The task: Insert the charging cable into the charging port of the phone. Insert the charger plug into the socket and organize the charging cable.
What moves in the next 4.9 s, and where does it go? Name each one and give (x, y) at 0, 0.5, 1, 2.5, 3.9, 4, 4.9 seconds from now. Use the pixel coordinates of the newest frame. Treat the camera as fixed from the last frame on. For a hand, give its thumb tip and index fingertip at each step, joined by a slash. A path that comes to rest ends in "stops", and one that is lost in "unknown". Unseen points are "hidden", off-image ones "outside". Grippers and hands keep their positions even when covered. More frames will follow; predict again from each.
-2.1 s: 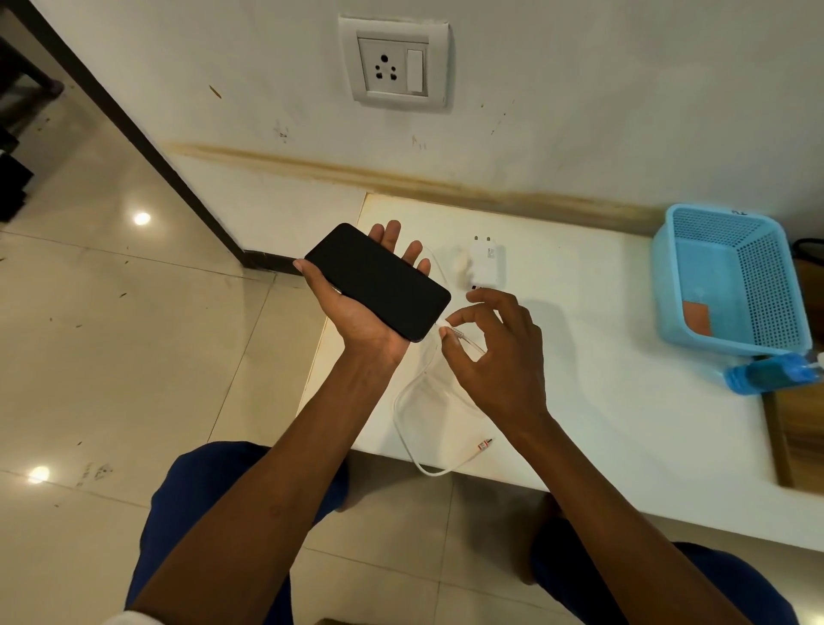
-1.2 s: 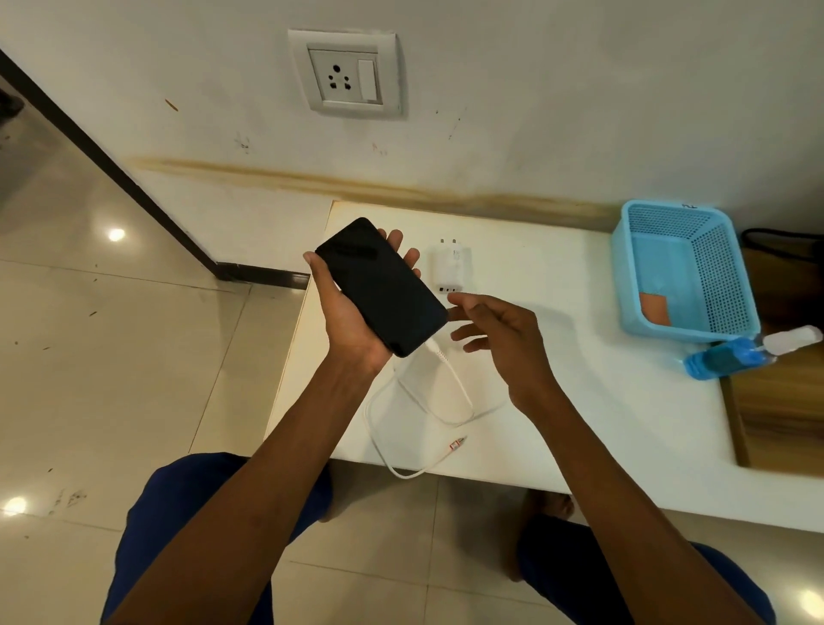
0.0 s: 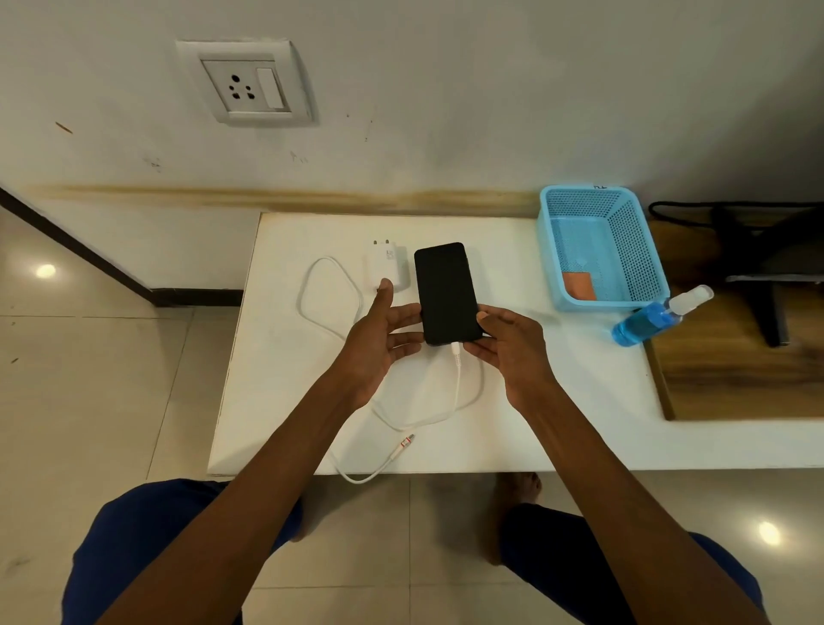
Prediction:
white charging cable: (382, 416) (382, 416) (382, 416) (324, 385) (300, 371) (302, 368) (391, 373)
left hand: (390, 285)/(421, 309) (394, 286)/(423, 309) (393, 287)/(418, 311) (315, 321)/(318, 328) (272, 332)/(271, 324) (284, 335)/(288, 333) (411, 259)/(366, 254)
right hand: (478, 315)/(475, 307) (483, 322)/(480, 311) (489, 319)/(475, 316) (379, 367)/(378, 367) (374, 351)/(367, 348) (383, 336)/(376, 334) (439, 318)/(442, 317)

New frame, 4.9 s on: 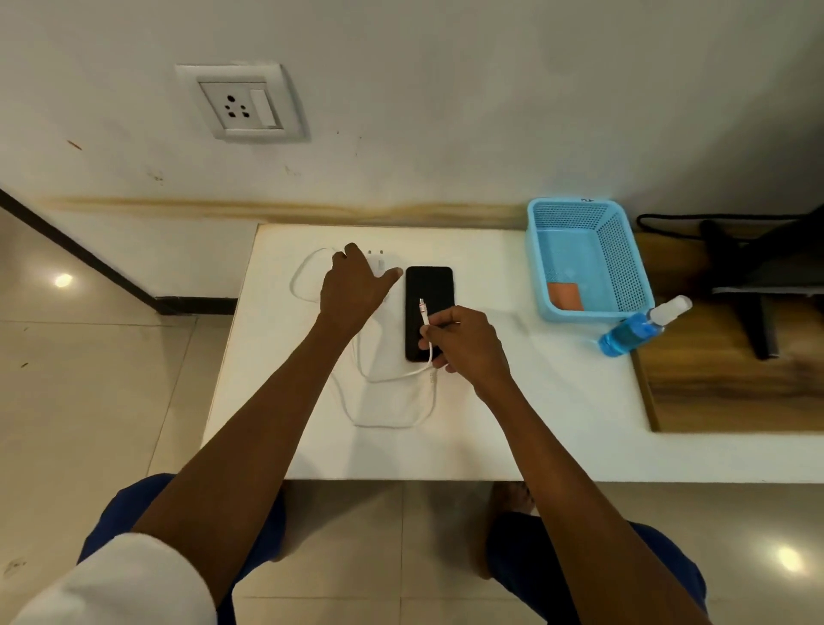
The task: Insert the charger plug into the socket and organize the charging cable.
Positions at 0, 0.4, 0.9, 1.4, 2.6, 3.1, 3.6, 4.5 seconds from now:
white charging cable: (367, 378) (367, 378) (331, 363) (301, 361) (304, 362) (307, 362) (303, 363) (290, 361)
white charger plug: (376, 264) (371, 274) (282, 266) (253, 272) (265, 280) (271, 283) (263, 280) (264, 265)
left hand: (399, 269)/(356, 264) (376, 259)/(369, 279) (272, 259)/(283, 264) (245, 263)/(255, 268) (257, 272)/(266, 274) (264, 276)/(274, 278) (258, 267)/(269, 269) (247, 260)/(251, 262)
right hand: (424, 326)/(427, 325) (418, 329)/(423, 329) (351, 302)/(354, 301) (310, 292)/(309, 287) (303, 296)/(312, 295) (305, 300)/(309, 296) (294, 302)/(300, 302) (310, 277)/(299, 273)

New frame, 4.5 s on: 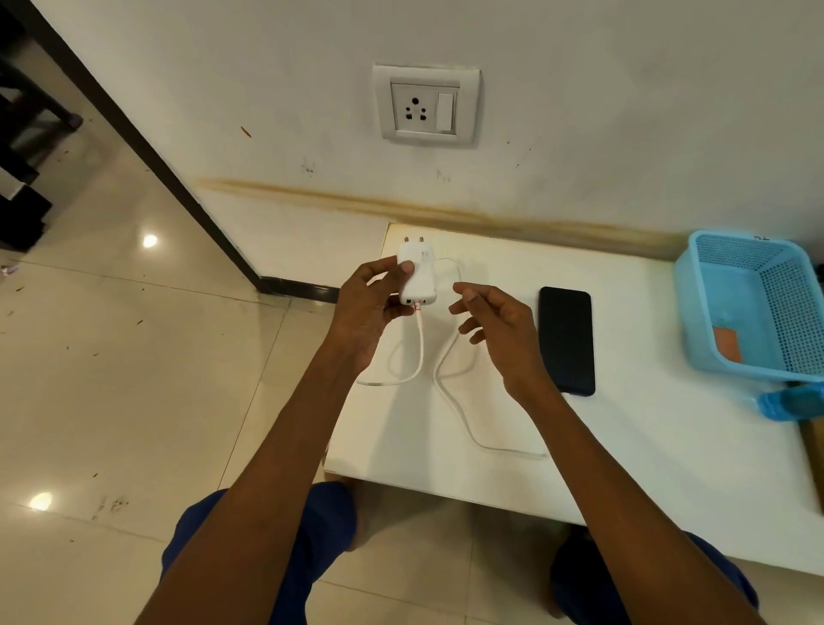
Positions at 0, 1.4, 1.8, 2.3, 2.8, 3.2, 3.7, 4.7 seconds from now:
white charging cable: (436, 374) (453, 302) (451, 296) (448, 295) (451, 297) (451, 297) (462, 304) (462, 304)
white charger plug: (416, 272) (426, 173) (412, 157) (411, 149) (414, 138) stops
left hand: (410, 267)/(403, 266) (351, 236)/(361, 230) (320, 225)/(347, 221) (306, 217)/(344, 210) (309, 220)/(344, 211) (323, 221)/(346, 212) (371, 275)/(389, 276) (393, 273)/(408, 275)
right hand: (469, 292)/(456, 285) (429, 182)/(428, 177) (410, 165)/(419, 160) (410, 155)/(417, 157) (412, 139)/(422, 143) (413, 133)/(417, 141) (448, 140)/(439, 156) (463, 160)/(459, 183)

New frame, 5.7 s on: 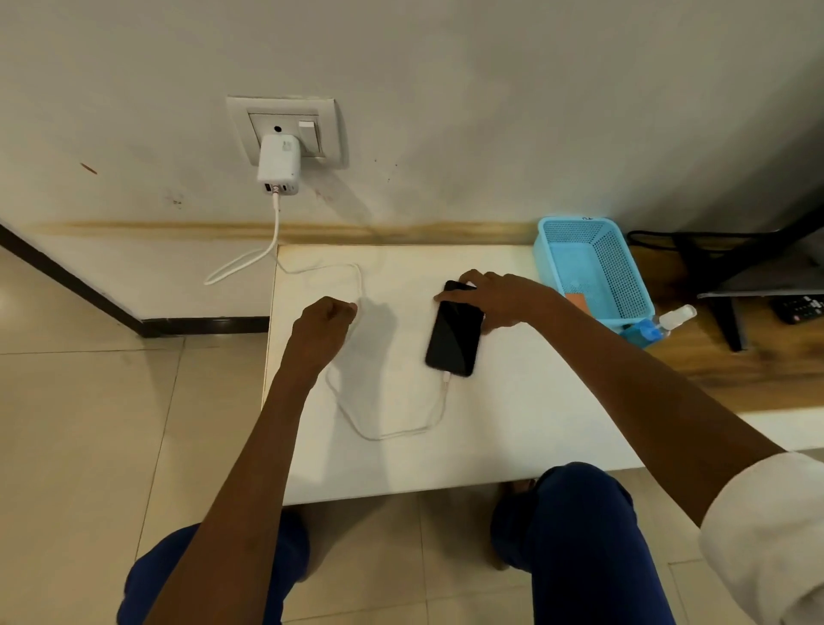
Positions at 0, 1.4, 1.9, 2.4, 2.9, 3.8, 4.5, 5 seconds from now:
black smartphone: (456, 331) (414, 355) (408, 358) (408, 358) (408, 358) (411, 356) (405, 331) (395, 300)
white charging cable: (359, 299) (297, 288) (299, 287) (307, 282) (355, 290) (370, 289) (344, 277) (342, 246)
left hand: (349, 306)/(353, 314) (355, 376)/(343, 327) (340, 341)/(331, 321) (296, 328)/(278, 309) (316, 334)/(296, 316) (310, 333)/(294, 313) (306, 331)/(286, 303) (317, 334)/(295, 299)
right hand: (483, 325)/(440, 292) (434, 380)/(454, 320) (433, 347)/(441, 318) (334, 287)/(319, 260) (382, 293)/(378, 280) (420, 348)/(430, 308) (425, 352)/(436, 305) (414, 321)/(429, 280)

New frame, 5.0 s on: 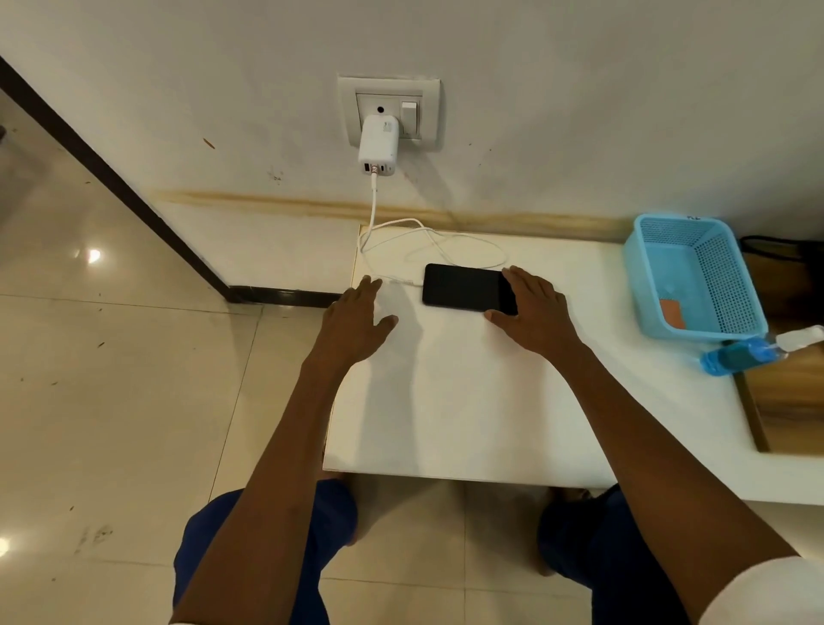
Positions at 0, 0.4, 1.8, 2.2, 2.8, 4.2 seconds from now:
left hand: (394, 315)/(375, 278) (421, 317)/(390, 273) (440, 332)/(426, 288) (393, 300)/(390, 275) (395, 290)/(396, 291) (372, 279)/(369, 278)
right hand: (489, 312)/(508, 271) (486, 306)/(499, 264) (510, 287)/(517, 268) (494, 317)/(520, 266) (491, 317)/(515, 273) (444, 240)/(446, 236)

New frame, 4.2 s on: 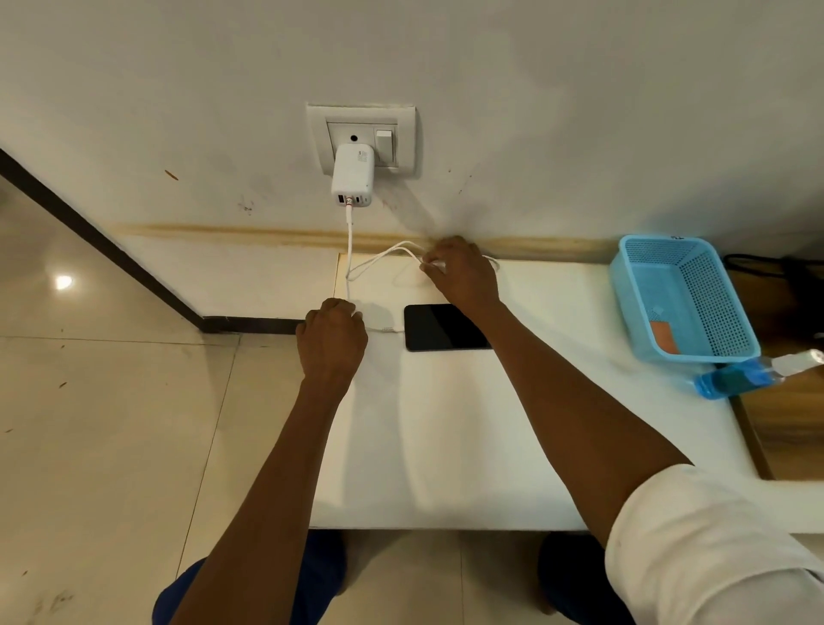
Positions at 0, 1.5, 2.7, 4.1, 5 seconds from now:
white charging cable: (407, 249) (439, 259) (433, 265) (414, 259) (413, 259)
left hand: (352, 312)/(348, 310) (368, 318)/(367, 301) (359, 323)/(359, 300) (322, 328)/(327, 300) (429, 326)/(425, 316)
right hand: (427, 267)/(429, 263) (512, 288)/(523, 266) (509, 286)/(514, 262) (468, 343)/(485, 296) (515, 320)/(516, 307)

